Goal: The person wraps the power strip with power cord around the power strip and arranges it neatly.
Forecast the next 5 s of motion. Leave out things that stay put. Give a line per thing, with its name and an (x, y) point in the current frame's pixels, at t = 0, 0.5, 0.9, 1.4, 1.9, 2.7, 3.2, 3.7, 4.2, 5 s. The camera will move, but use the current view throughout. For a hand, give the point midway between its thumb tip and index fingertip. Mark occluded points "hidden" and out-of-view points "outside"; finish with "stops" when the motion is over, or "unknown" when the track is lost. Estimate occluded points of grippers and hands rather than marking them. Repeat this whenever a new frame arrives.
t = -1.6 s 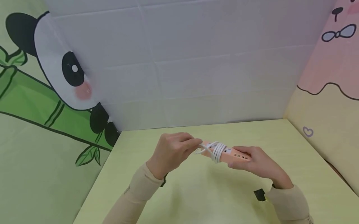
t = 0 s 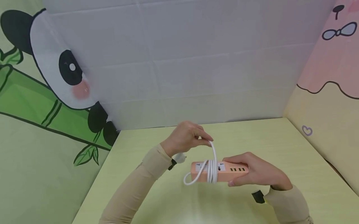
pink power strip with white cord: (219, 172) (219, 171) (219, 171) (219, 170) (220, 167) (224, 157) (225, 152) (228, 144) (225, 143) (224, 144)
left hand: (207, 144) (205, 149) (207, 151) (208, 154) (207, 155) (201, 162) (204, 163) (204, 164) (205, 167) (202, 167)
right hand: (219, 175) (220, 175) (220, 173) (220, 173) (220, 168) (224, 158) (225, 152) (228, 145) stops

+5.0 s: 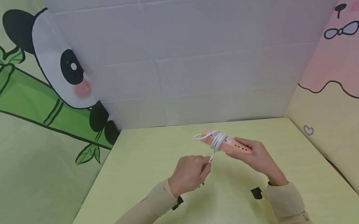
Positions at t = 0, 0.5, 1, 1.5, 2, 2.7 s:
pink power strip with white cord: (225, 143) (224, 145) (222, 149) (219, 151) (216, 155) (216, 156)
left hand: (203, 167) (200, 165) (197, 161) (199, 157) (200, 151) (203, 144)
right hand: (226, 145) (224, 147) (221, 151) (218, 154) (215, 160) (215, 161)

